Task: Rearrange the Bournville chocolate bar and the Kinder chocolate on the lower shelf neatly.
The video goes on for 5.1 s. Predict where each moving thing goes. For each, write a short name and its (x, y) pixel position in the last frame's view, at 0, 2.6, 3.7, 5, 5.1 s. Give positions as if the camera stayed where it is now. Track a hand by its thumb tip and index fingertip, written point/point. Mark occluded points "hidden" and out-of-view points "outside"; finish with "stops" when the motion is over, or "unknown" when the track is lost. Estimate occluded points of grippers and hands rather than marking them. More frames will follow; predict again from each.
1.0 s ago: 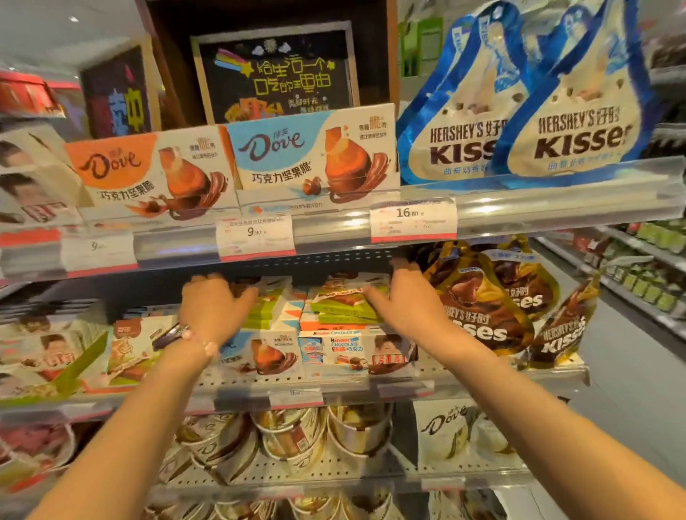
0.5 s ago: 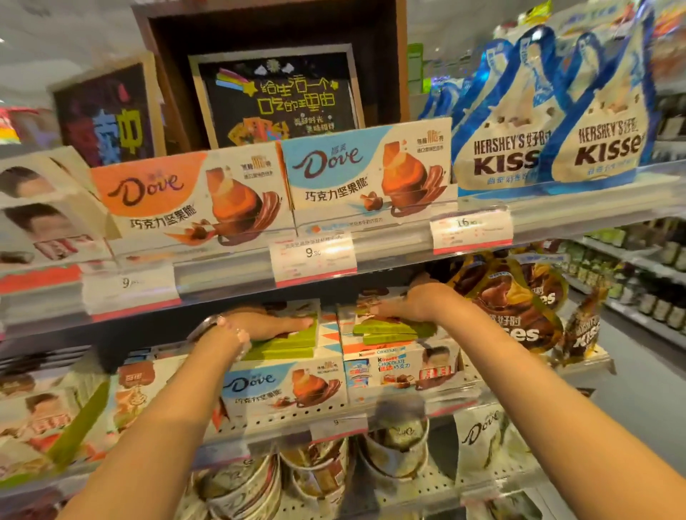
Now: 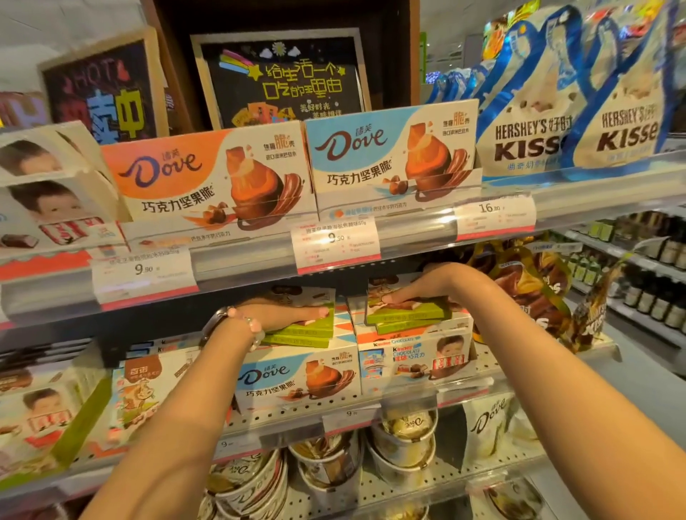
bunch of cow-print chocolate boxes: (297, 321) outside outside outside outside
bunch of cow-print chocolate boxes: (405, 306) (8, 365) outside hidden hidden
left hand: (252, 326)/(237, 308) outside outside outside outside
right hand: (382, 300)/(412, 286) (42, 366)/(50, 326) (23, 393)/(22, 371) outside outside

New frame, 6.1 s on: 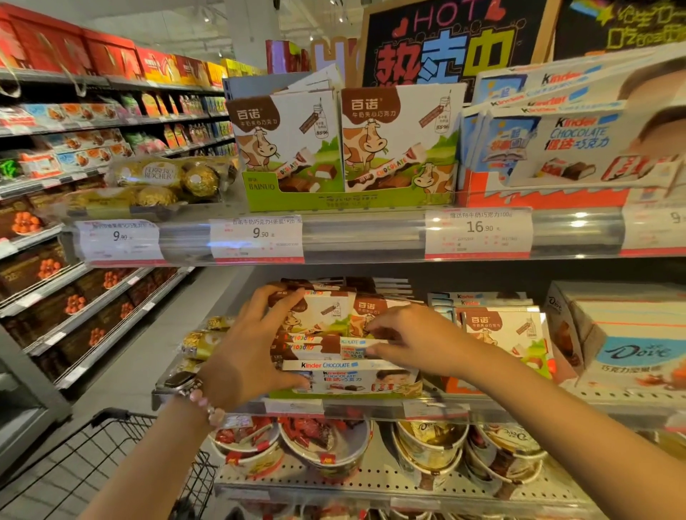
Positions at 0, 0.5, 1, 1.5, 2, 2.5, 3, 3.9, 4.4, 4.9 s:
bunch of cow-print chocolate boxes: (507, 343) (507, 343) (507, 343) (507, 343) (507, 343) (507, 343) (507, 343) (504, 345) (402, 336) (384, 333)
Kinder chocolate box: (354, 344) (346, 331) (388, 304) (448, 311) (497, 338) (475, 388) (501, 398) (461, 398) (438, 415) (438, 414)
Kinder chocolate box: (349, 378) (349, 378) (352, 366) (362, 365) (384, 357) (436, 415) (434, 415) (401, 422) (380, 434) (385, 432)
left hand: (309, 384)/(304, 285) (311, 380)/(300, 277) (321, 365)/(305, 315) (355, 394)/(359, 352) (379, 349)/(384, 326) (428, 425)/(427, 411) (450, 433)/(438, 409) (410, 428)/(399, 419) (391, 444)/(374, 432) (393, 442)/(376, 429)
right hand: (363, 350)/(359, 331) (366, 332)/(362, 329) (426, 302)/(420, 291) (492, 311)/(480, 300) (537, 341)/(528, 332) (511, 382)/(502, 373) (505, 330)/(482, 336) (507, 344)/(482, 313) (403, 330)/(391, 291) (381, 318)/(374, 287)

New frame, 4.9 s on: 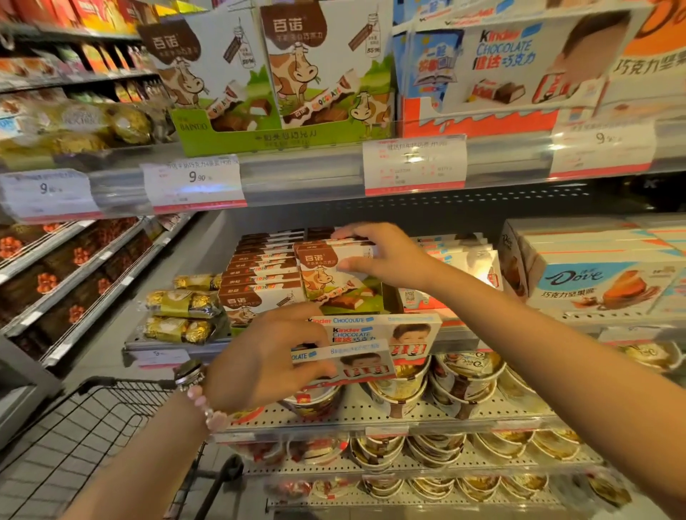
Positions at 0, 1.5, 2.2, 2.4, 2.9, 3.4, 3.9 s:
bunch of cow-print chocolate boxes: (340, 276) (335, 293) stops
Kinder chocolate box: (377, 336) (440, 309) (480, 227) (477, 226) (466, 219) (450, 249) hidden
Kinder chocolate box: (343, 363) (436, 350) (451, 315) (448, 314) (450, 314) (456, 317) (470, 275)
left hand: (342, 367)/(330, 359) (442, 355)/(422, 346) (460, 300)/(444, 294) (456, 297)/(443, 293) (456, 299)/(439, 293) (462, 306)/(451, 299) (464, 266)/(459, 261)
right hand: (337, 262)/(331, 233) (466, 313)/(444, 307) (521, 225)/(500, 201) (513, 221)/(495, 200) (505, 231)/(489, 212) (462, 239)/(449, 236) (479, 265)/(461, 220)

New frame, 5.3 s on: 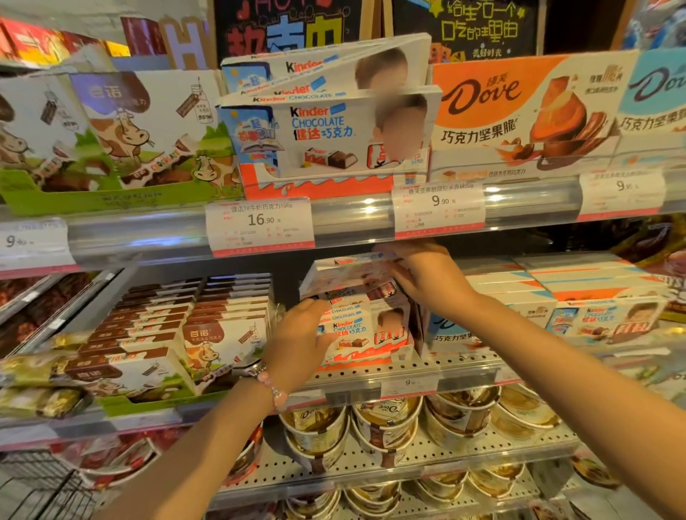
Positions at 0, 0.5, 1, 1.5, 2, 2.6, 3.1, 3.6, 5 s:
Kinder chocolate box: (352, 276) (346, 296) (355, 292) hidden hidden hidden hidden hidden hidden
Kinder chocolate box: (606, 318) (606, 318) (606, 318) (606, 318) (600, 326) (603, 305) (543, 282) (402, 287) (365, 296)
left hand: (338, 324)/(333, 294) (325, 336)/(322, 317) (336, 318)/(337, 282) (477, 313)/(456, 274) (493, 304)/(489, 286) (488, 305)/(484, 287) (455, 307)/(447, 283) (352, 331)/(353, 304) (347, 324)/(351, 299)
right hand: (388, 266)/(373, 247) (360, 287)/(342, 280) (384, 276)/(369, 249) (544, 275)/(540, 267) (587, 319)/(577, 305) (613, 288)/(613, 281) (565, 264)/(548, 248) (435, 279)/(420, 263) (386, 291)/(377, 264)

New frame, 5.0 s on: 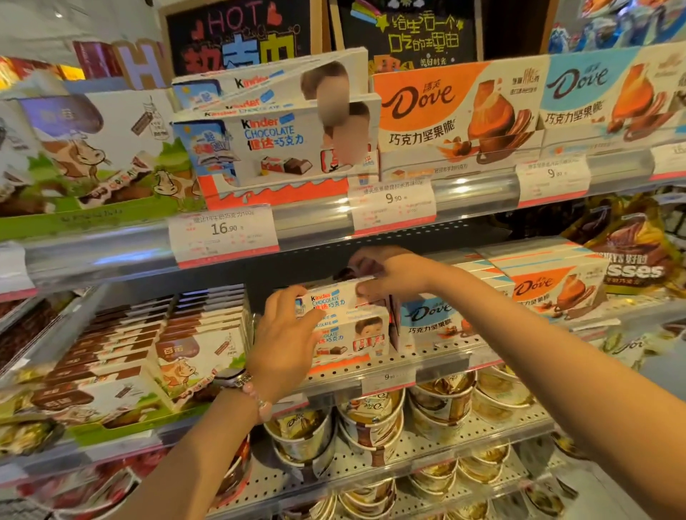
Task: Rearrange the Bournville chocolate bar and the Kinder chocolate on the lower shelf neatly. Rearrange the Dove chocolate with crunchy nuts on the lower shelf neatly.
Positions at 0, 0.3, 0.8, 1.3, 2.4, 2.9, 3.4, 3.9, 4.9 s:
blue Dove chocolate box: (452, 315) (452, 315) (452, 315) (452, 315) (455, 308) (460, 296) (496, 274) (481, 292) (460, 318)
orange Dove chocolate box: (557, 289) (557, 289) (557, 289) (557, 289) (564, 287) (573, 276) (587, 260) (548, 267) (500, 295)
left hand: (322, 325)/(325, 301) (322, 323)/(327, 299) (330, 330)/(328, 285) (448, 298)/(433, 266) (476, 306)/(458, 278) (481, 285)/(473, 271) (511, 259)/(499, 237) (499, 277)/(502, 257) (464, 317)/(490, 270)
right hand: (357, 290)/(347, 265) (367, 284)/(366, 281) (375, 285)/(367, 249) (495, 262)/(480, 250) (552, 292)/(533, 272) (568, 276)/(551, 262) (571, 245)/(546, 229) (511, 268)/(494, 248) (461, 297)/(447, 283)

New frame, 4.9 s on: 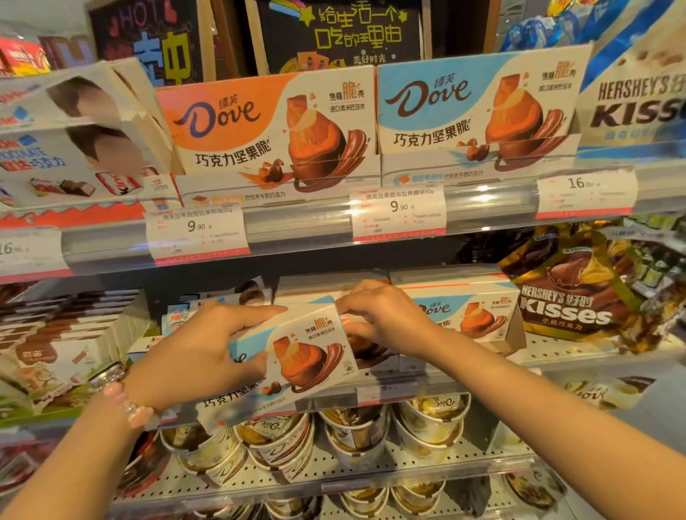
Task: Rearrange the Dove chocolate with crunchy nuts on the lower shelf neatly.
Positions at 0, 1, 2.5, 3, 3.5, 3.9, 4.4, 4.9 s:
blue Dove chocolate box: (279, 362) (443, 323) (460, 335) stops
blue Dove chocolate box: hidden hidden (343, 280) (343, 280) (339, 288) (334, 288) (337, 306) (304, 375)
orange Dove chocolate box: hidden hidden (435, 285) (435, 285) (441, 287) (453, 273) (454, 266) (432, 269)
left hand: (278, 362)/(314, 313) (381, 348)/(367, 303) (360, 336)/(364, 295) (370, 344)/(361, 301) (357, 294)/(352, 290) (343, 277)/(337, 264) (336, 301)/(325, 287) (332, 355)/(326, 344)
right hand: (335, 329)/(327, 311) (463, 300)/(440, 276) (454, 278)/(447, 274) (451, 281)/(445, 277) (450, 281)/(450, 278) (476, 253)/(468, 267) (489, 245)/(487, 260) (459, 255)/(467, 248)

